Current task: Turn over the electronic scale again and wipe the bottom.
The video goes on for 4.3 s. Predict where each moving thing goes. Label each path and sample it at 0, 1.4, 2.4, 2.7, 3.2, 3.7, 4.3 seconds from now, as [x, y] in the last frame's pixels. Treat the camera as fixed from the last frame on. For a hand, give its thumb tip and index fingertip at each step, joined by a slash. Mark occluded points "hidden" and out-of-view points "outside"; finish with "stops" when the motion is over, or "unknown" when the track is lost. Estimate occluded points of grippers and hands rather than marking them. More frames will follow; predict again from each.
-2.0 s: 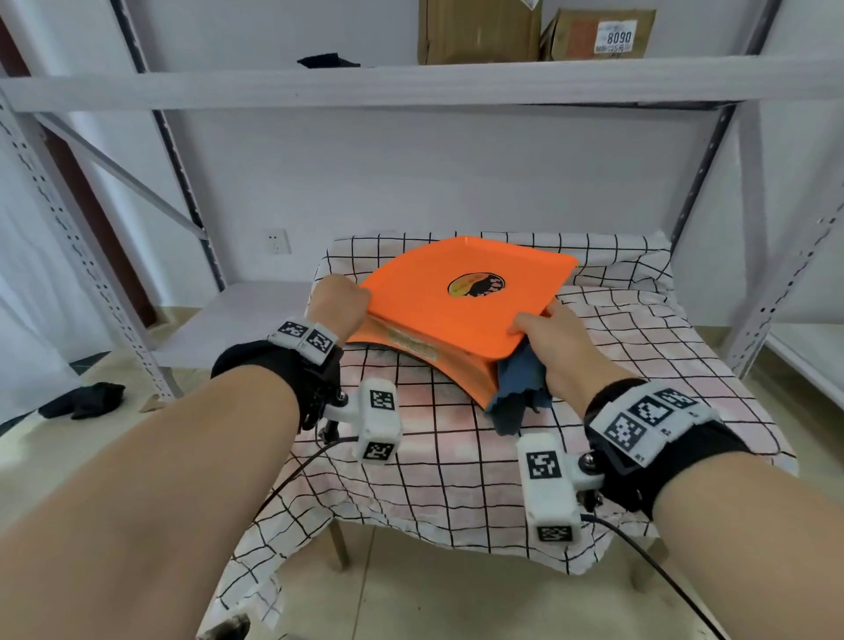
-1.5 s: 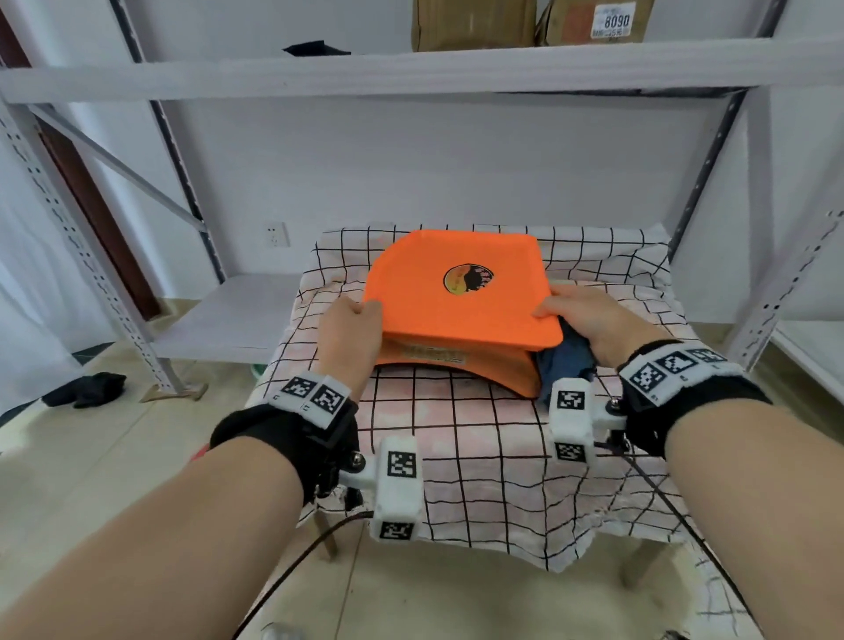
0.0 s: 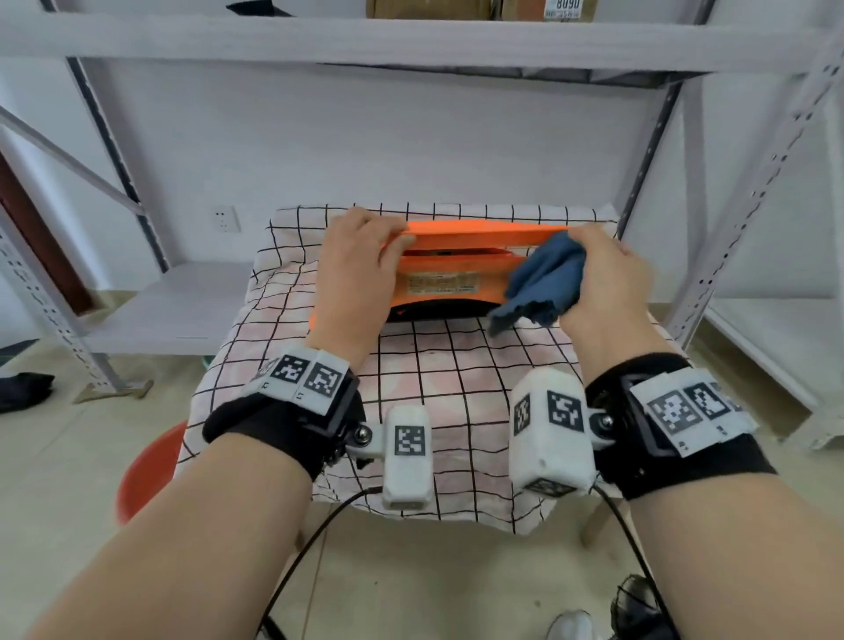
orange electronic scale: [455, 267] [454, 280] [405, 282] [439, 276] [392, 279] [479, 277] [435, 275]
blue cloth: [545, 281] [544, 306] [430, 306] [510, 302] [412, 294] [384, 313] [486, 300]
left hand: [406, 226]/[406, 224] [410, 245]/[404, 245] [386, 239]/[375, 238] [386, 238]/[378, 239] [353, 246]/[363, 213] [342, 266]/[373, 241] [370, 240]/[378, 233]
right hand: [565, 231]/[576, 242] [572, 256]/[568, 254] [434, 255]/[434, 255] [525, 250]/[537, 252] [408, 246]/[417, 220] [380, 251]/[382, 245] [488, 247]/[492, 234]

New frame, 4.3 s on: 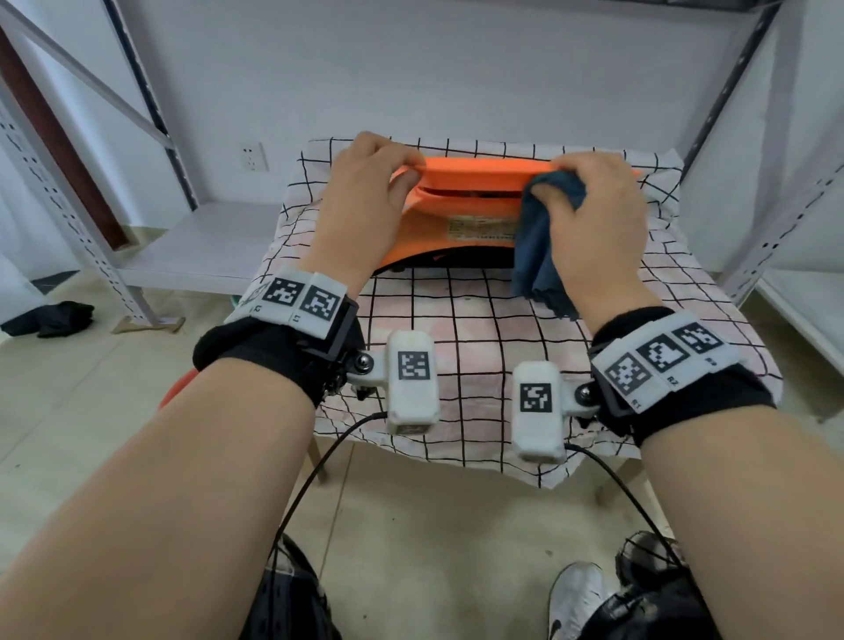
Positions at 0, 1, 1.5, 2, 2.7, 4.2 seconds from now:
orange electronic scale: [481, 211] [490, 210] [492, 206] [489, 210] [484, 210] [443, 201]
blue cloth: [535, 241] [595, 251] [561, 260] [595, 241] [530, 247] [470, 193]
left hand: [413, 167]/[422, 160] [415, 156]/[416, 158] [416, 155]/[418, 155] [416, 166]/[418, 166] [419, 160]/[422, 159] [384, 192]/[411, 137]
right hand: [546, 180]/[551, 165] [640, 188]/[667, 184] [571, 202]/[554, 187] [626, 188]/[632, 193] [559, 196]/[581, 175] [462, 195]/[466, 177]

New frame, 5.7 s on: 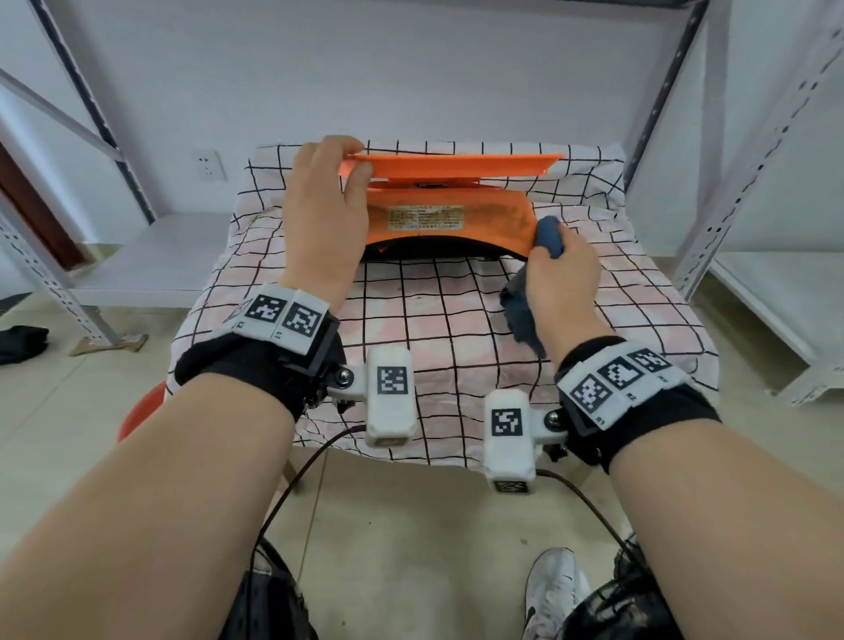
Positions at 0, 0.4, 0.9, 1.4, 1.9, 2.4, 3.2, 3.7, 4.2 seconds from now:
orange electronic scale: [435, 203] [428, 203] [422, 186] [425, 189] [425, 191] [423, 189] [426, 159] [427, 166] [427, 175]
blue cloth: [525, 284] [507, 289] [497, 267] [506, 274] [508, 276] [535, 229] [513, 200] [506, 195] [547, 207]
left hand: [358, 159]/[356, 142] [352, 157]/[352, 144] [335, 249]/[278, 220] [341, 235]/[317, 236] [343, 240]/[309, 227] [343, 235]/[302, 251] [339, 206]/[306, 216] [339, 212]/[309, 220] [340, 222]/[312, 224]
right hand: [544, 257]/[537, 259] [513, 249]/[540, 229] [521, 222]/[543, 206] [523, 234]/[534, 209] [524, 240]/[523, 231] [520, 229]/[547, 209] [499, 214]/[517, 178] [491, 228]/[500, 182] [539, 227]/[555, 201]

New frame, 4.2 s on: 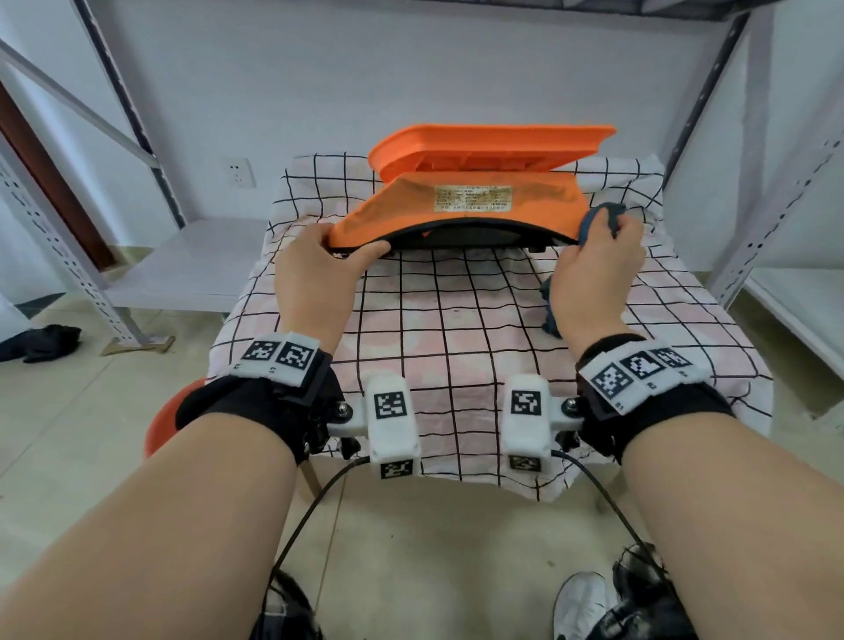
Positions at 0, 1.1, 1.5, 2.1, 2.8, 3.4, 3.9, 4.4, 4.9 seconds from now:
blue cloth: [593, 222] [574, 185] [576, 206] [569, 221] [558, 274] [588, 211] [561, 196] [570, 200] [536, 189]
right hand: [586, 242]/[601, 216] [562, 237]/[555, 171] [577, 231]/[572, 176] [566, 234]/[582, 193] [592, 222]/[595, 207] [575, 246]/[612, 196] [567, 244]/[566, 183] [565, 245]/[582, 185] [542, 239]/[535, 175]

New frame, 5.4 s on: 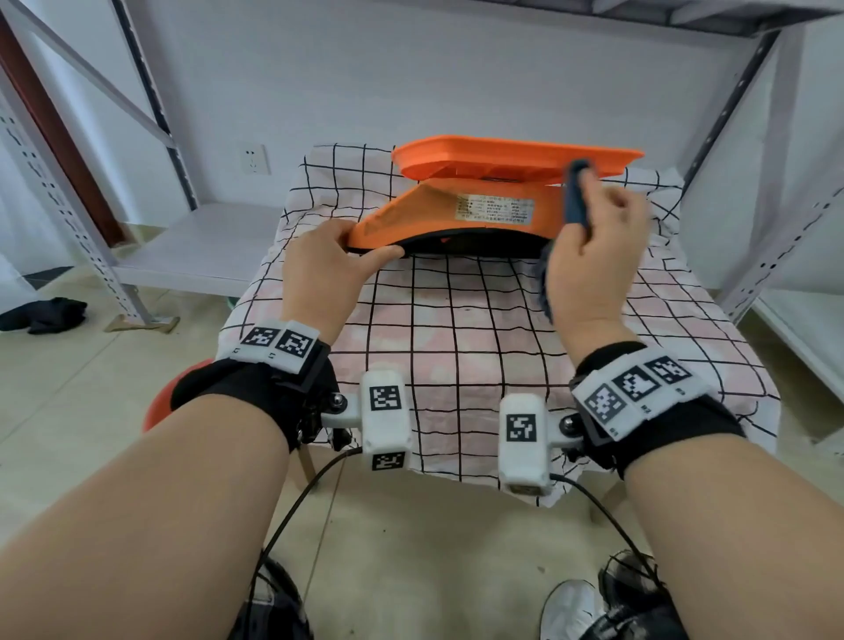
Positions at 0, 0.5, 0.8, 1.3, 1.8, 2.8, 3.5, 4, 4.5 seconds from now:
orange electronic scale: [494, 197] [472, 190] [502, 190] [489, 189] [500, 188] [511, 190] [497, 192] [498, 191] [486, 191]
blue cloth: [574, 201] [491, 215] [571, 205] [508, 230] [482, 261] [454, 192] [555, 200] [546, 211] [500, 229]
left hand: [403, 241]/[371, 244] [408, 235]/[374, 246] [406, 244]/[371, 246] [387, 245]/[369, 229] [392, 247]/[373, 234] stops
right hand: [580, 225]/[586, 174] [504, 235]/[502, 180] [572, 242]/[582, 187] [518, 245]/[515, 199] [489, 244]/[494, 206] [469, 243]/[449, 181] [565, 247]/[552, 191] [548, 245]/[547, 189] [504, 243]/[508, 186]

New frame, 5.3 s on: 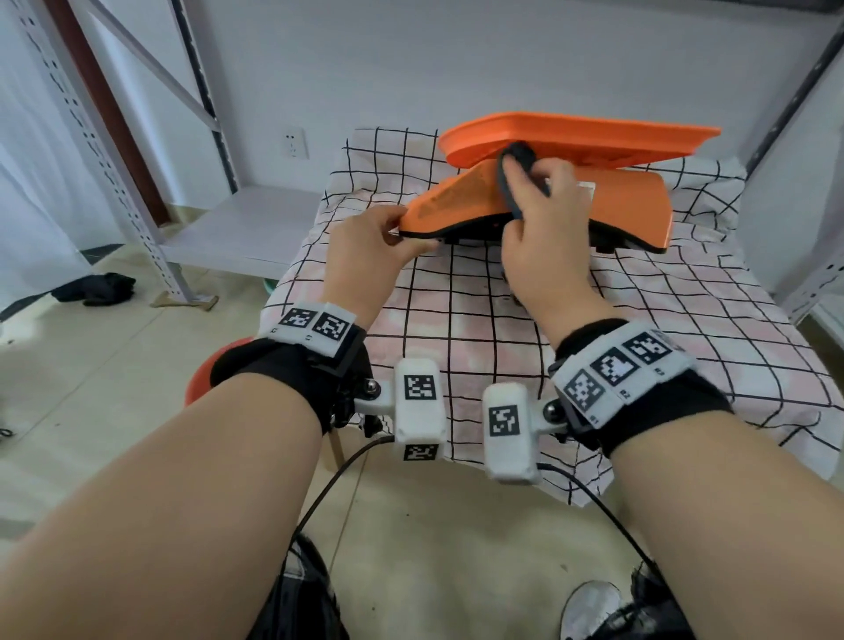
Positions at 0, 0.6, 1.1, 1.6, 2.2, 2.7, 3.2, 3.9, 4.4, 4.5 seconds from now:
orange electronic scale: [580, 175] [558, 185] [553, 178] [554, 177] [567, 170] [572, 144] [562, 159] [552, 145] [560, 159] [561, 159]
blue cloth: [514, 172] [456, 194] [461, 192] [457, 184] [458, 184] [543, 163] [489, 191] [561, 167] [598, 168] [625, 172]
left hand: [440, 237]/[421, 219] [436, 241]/[418, 220] [435, 235]/[420, 223] [437, 233]/[422, 224] [447, 221]/[430, 215] [455, 206]/[438, 209] [435, 220]/[422, 221] [438, 205]/[423, 213] [434, 209]/[419, 202] [436, 210]/[417, 197]
right hand: [520, 219]/[508, 158] [484, 228]/[447, 193] [488, 239]/[456, 190] [489, 232]/[451, 183] [498, 219]/[454, 182] [561, 212]/[532, 152] [524, 213]/[477, 193] [563, 224]/[543, 158] [597, 229]/[578, 164] [616, 227]/[613, 161]

